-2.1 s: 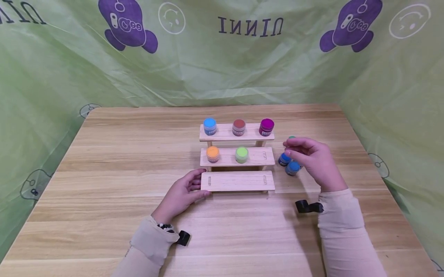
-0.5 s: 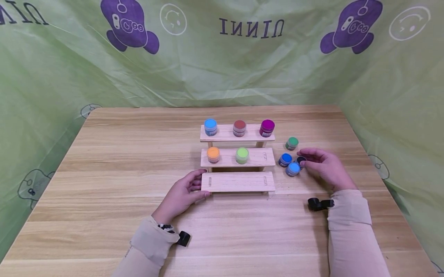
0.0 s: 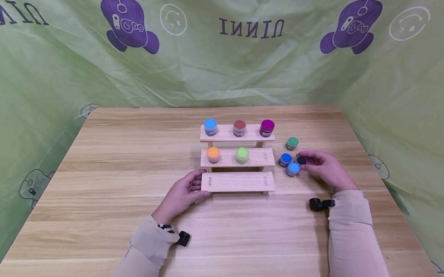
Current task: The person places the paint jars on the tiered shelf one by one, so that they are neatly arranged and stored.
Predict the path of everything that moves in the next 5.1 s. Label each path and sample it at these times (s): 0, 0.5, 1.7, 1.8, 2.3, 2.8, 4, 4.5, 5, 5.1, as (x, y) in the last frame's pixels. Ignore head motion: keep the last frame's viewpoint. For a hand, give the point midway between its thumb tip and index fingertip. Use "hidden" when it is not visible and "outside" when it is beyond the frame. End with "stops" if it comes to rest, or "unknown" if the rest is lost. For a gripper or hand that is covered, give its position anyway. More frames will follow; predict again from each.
black paint jar: (301, 162) (301, 162) (303, 159) (302, 159) (298, 159) (293, 158) (275, 156) (271, 155) stops
right hand: (301, 161) (301, 162) (304, 159) (303, 159) (297, 158) (292, 157) (275, 155) (271, 154) stops

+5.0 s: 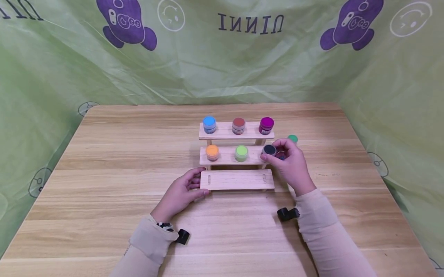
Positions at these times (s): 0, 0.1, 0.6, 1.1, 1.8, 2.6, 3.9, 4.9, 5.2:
right hand: (268, 151) (268, 151) (268, 152) (269, 151) (282, 152) (293, 155) (293, 163) (290, 168) (289, 167)

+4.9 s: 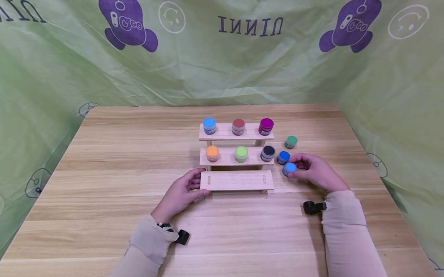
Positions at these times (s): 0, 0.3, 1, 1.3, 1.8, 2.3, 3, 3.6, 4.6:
light blue paint jar: (289, 169) (289, 169) (287, 169) (286, 169) (284, 170) (280, 172) (273, 176) (262, 180) (241, 183)
right hand: (289, 169) (289, 168) (287, 168) (285, 168) (284, 170) (279, 172) (271, 177) (261, 182) (239, 185)

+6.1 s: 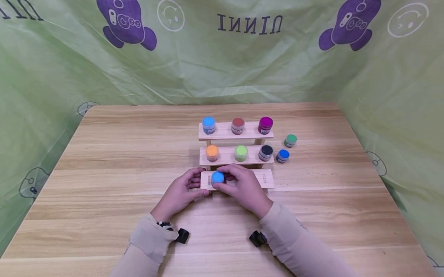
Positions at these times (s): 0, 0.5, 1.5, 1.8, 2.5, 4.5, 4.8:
right hand: (215, 179) (212, 179) (218, 179) (220, 179) (232, 180) (282, 160) (285, 156)

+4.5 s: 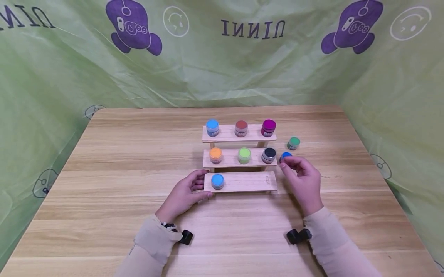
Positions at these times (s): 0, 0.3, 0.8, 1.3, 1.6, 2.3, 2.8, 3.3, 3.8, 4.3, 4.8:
dark green paint jar: (293, 143) (293, 143) (293, 143) (293, 143) (293, 143) (293, 143) (294, 143) (294, 144) (296, 144) (298, 146) (300, 149)
right hand: (285, 162) (288, 159) (293, 154) (299, 149) (300, 146) (302, 141) (298, 137) (295, 140) (298, 140) (300, 142) (302, 145)

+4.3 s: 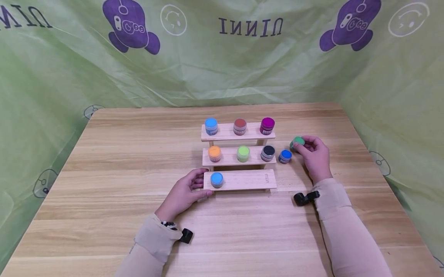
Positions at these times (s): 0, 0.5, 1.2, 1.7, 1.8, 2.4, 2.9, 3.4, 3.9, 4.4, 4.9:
dark green paint jar: (297, 144) (299, 147) (300, 152) (300, 155) (300, 156) (299, 161) (295, 165) (286, 170) (275, 174) (264, 175) (257, 177)
right hand: (299, 140) (301, 143) (301, 149) (302, 152) (302, 152) (300, 158) (297, 162) (288, 167) (277, 172) (266, 175) (257, 177)

